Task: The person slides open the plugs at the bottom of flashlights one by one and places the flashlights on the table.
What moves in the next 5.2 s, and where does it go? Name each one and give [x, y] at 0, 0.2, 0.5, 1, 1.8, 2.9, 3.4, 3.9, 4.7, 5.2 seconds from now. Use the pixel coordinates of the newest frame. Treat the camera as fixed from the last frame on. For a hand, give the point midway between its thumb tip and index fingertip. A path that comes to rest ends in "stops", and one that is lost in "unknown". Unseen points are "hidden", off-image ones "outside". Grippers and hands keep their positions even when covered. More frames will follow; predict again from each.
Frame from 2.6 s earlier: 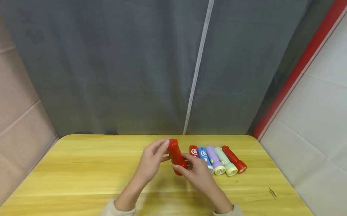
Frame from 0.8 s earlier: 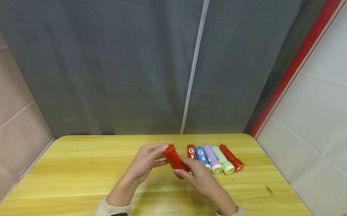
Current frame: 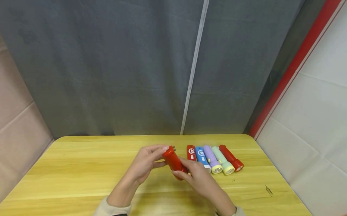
right hand: [171, 167] [171, 168] [171, 169] [172, 170] [172, 170] [171, 172] stops

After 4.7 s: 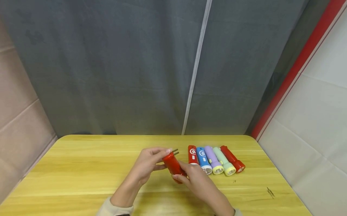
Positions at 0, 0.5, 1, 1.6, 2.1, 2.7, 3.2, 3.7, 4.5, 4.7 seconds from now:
plain red flashlight: [174, 166] [174, 166] [171, 167] [158, 173] [151, 173] [145, 176] [141, 177] stops
left hand: [172, 153] [171, 151] [170, 156] [157, 156] [152, 161] [147, 167] [143, 168] [141, 170] stops
right hand: [173, 174] [171, 173] [167, 175] [156, 184] [148, 186] [142, 189] [139, 189] stops

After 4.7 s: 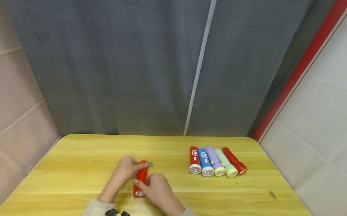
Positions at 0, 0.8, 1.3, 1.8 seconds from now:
left hand: [142, 171] [143, 169] [149, 157] [170, 153]
right hand: [139, 188] [156, 179] [177, 169] [188, 163]

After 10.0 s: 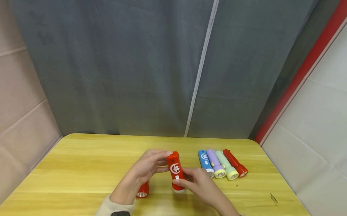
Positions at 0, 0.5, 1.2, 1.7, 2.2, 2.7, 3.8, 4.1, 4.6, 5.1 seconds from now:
red flashlight with white emblem and rim: [176, 172] [176, 173] [176, 174] [176, 173] [176, 174] [176, 175] [174, 177] [174, 177] [173, 177] [170, 176]
right hand: [172, 179] [172, 180] [172, 182] [172, 181] [172, 182] [172, 184] [170, 185] [170, 186] [169, 187] [166, 183]

